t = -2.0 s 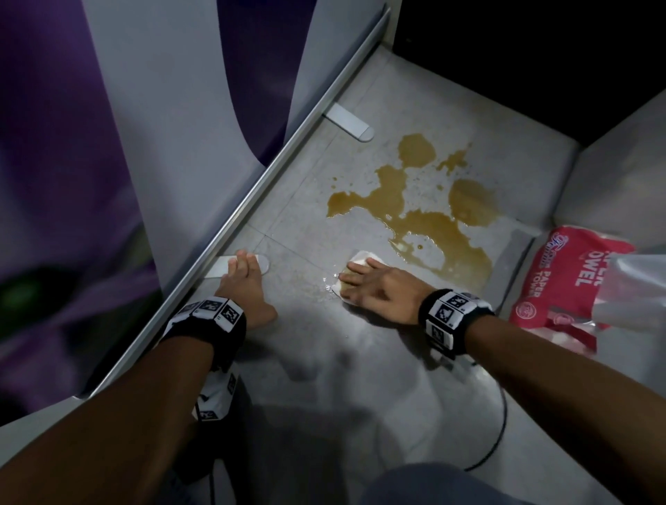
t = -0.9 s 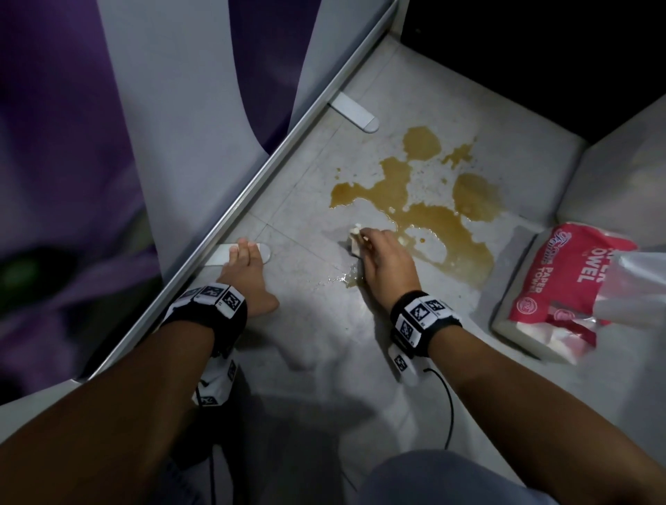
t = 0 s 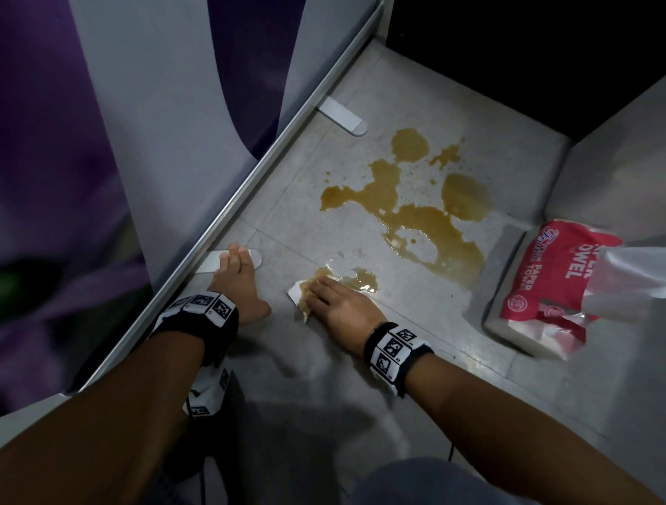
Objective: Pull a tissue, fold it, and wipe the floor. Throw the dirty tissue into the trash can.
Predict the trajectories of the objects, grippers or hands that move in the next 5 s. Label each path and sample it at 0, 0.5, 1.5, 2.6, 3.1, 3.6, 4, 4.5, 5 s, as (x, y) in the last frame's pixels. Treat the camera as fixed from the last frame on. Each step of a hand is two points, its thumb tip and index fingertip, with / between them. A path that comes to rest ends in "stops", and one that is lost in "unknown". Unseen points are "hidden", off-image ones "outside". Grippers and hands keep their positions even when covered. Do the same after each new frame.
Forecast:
white paper tissue: (306, 293) (345, 293) (364, 266) (338, 260) (333, 305) (388, 263) (336, 302) (420, 237) outside
left hand: (268, 308)/(240, 247) (265, 309)/(239, 248) (268, 313)/(240, 249) (267, 313)/(239, 249) (269, 313)/(239, 249) (268, 311)/(240, 248) (266, 313)/(240, 249) (273, 283)/(258, 277) (565, 151)/(572, 92)
right hand: (319, 316)/(310, 302) (354, 311)/(344, 297) (364, 278)/(377, 274) (351, 271)/(351, 264) (347, 318)/(342, 311) (396, 277)/(390, 269) (358, 319)/(349, 311) (424, 248)/(425, 234) outside

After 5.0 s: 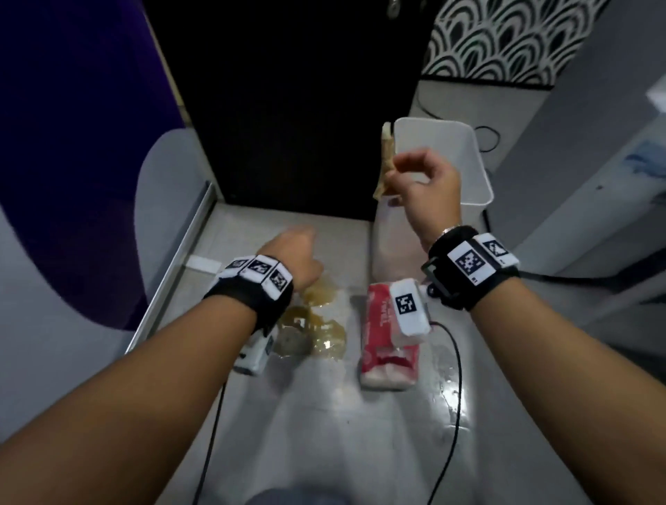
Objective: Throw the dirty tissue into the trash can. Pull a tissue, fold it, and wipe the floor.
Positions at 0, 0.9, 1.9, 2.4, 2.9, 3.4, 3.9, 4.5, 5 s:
white paper tissue: (411, 313) (415, 310) (405, 281) (339, 234) (230, 299) (226, 363) (242, 405) (287, 437) (302, 455)
left hand: (312, 265)/(308, 230) (407, 252)/(431, 188) (330, 288)/(327, 234) (298, 261)/(300, 208) (176, 306)/(185, 296) (145, 372)/(169, 360) (173, 410)/(191, 387) (255, 444)/(265, 431) (265, 440)/(277, 427)
right hand: (385, 180)/(389, 168) (405, 320)/(419, 291) (410, 246)/(409, 260) (328, 204)/(331, 220) (252, 296)/(249, 285) (269, 330)/(261, 321) (254, 399)/(254, 384) (299, 429)/(294, 419) (302, 444)/(299, 436)

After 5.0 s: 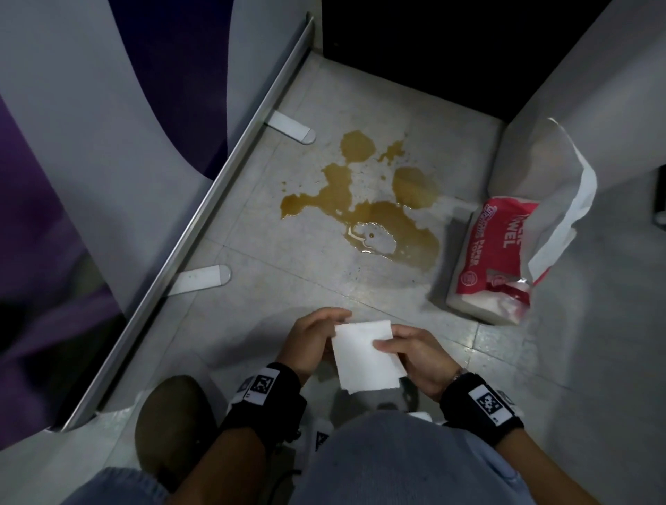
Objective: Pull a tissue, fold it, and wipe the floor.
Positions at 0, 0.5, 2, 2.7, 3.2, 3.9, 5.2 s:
white paper tissue: (367, 355) (365, 275) (437, 223) (437, 222) (428, 245) (410, 231) (368, 215)
left hand: (337, 331)/(352, 322) (299, 312)/(299, 300) (326, 294)/(296, 237) (325, 293)/(297, 237) (325, 294)/(297, 237) (319, 288)/(297, 237) (325, 294)/(297, 238)
right hand: (375, 346)/(369, 337) (378, 289)/(367, 270) (428, 233)/(440, 221) (427, 226)/(435, 216) (408, 245)/(421, 231) (388, 219)/(406, 211) (355, 224)/(348, 206)

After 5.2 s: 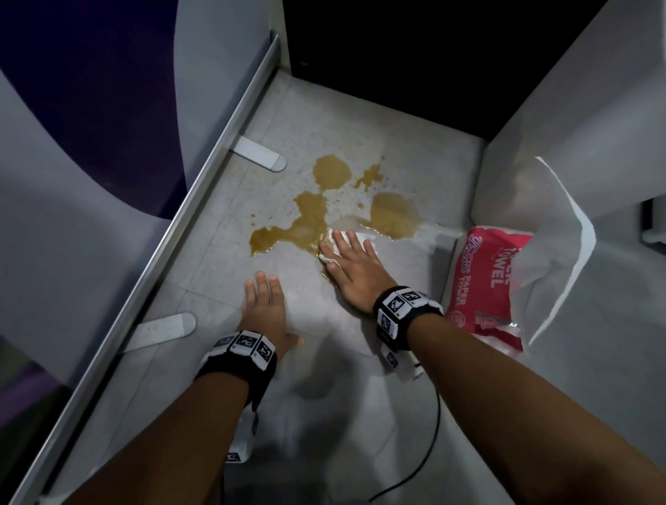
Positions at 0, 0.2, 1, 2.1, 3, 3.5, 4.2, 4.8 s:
white paper tissue: (346, 248) (349, 252) (343, 257) (302, 227) (298, 198) (292, 198) (302, 239) (313, 270)
right hand: (331, 260)/(324, 239) (334, 266)/(327, 245) (313, 251)/(325, 233) (307, 236)/(313, 217) (307, 201)/(305, 196) (306, 216)/(296, 213) (314, 255)/(310, 250) (329, 286)/(321, 285)

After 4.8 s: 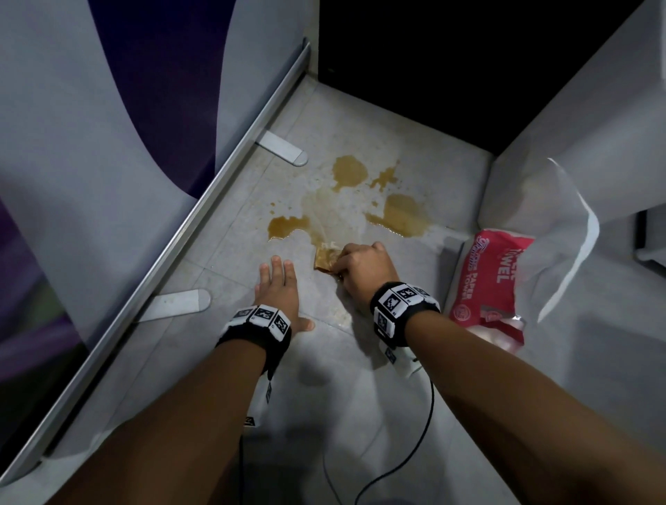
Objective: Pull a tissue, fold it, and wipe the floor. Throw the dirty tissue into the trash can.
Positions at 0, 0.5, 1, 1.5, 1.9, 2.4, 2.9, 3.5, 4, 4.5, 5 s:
white paper tissue: (327, 259) (333, 267) (334, 209) outside outside hidden hidden hidden hidden hidden hidden
white paper tissue: (562, 239) (562, 239) (562, 239) (562, 239) (562, 239) (562, 239) (551, 250) (441, 190) (358, 268) (322, 291) (366, 317)
left hand: (311, 322)/(284, 260) (312, 324)/(284, 259) (290, 282)/(273, 249) (396, 167)/(389, 141) (458, 177)/(450, 149) (501, 217)/(488, 188) (469, 234)/(459, 209) (364, 168)/(374, 171) (320, 245)/(322, 232) (279, 280)/(266, 235) (317, 338)/(310, 316)
right hand: (341, 275)/(334, 275) (341, 271)/(333, 261) (339, 230)/(339, 208) (528, 28)/outside outside outside (601, 183)/(593, 215) (506, 119)/(461, 130) (438, 202)/(383, 218) (386, 293)/(412, 257) (396, 292)/(388, 255)

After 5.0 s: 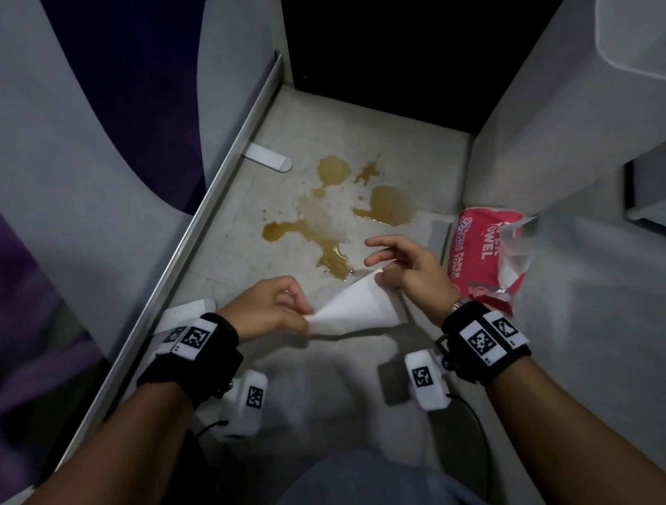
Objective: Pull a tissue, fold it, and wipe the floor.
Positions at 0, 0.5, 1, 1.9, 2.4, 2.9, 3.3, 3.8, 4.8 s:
white paper tissue: (356, 305) (347, 306) (344, 318) (403, 249) (401, 263) (358, 272) (342, 236) (323, 202) (270, 209)
left hand: (309, 328)/(302, 310) (342, 306)/(338, 300) (322, 310)/(327, 307) (289, 293)/(282, 275) (277, 329)/(231, 265) (275, 329)/(230, 256) stops
right hand: (381, 279)/(369, 245) (376, 264)/(380, 261) (358, 302)/(355, 308) (405, 267)/(397, 241) (378, 277)/(385, 251) (328, 274)/(345, 254) (313, 234)/(330, 218) (298, 208)/(306, 190) (256, 228)/(248, 211)

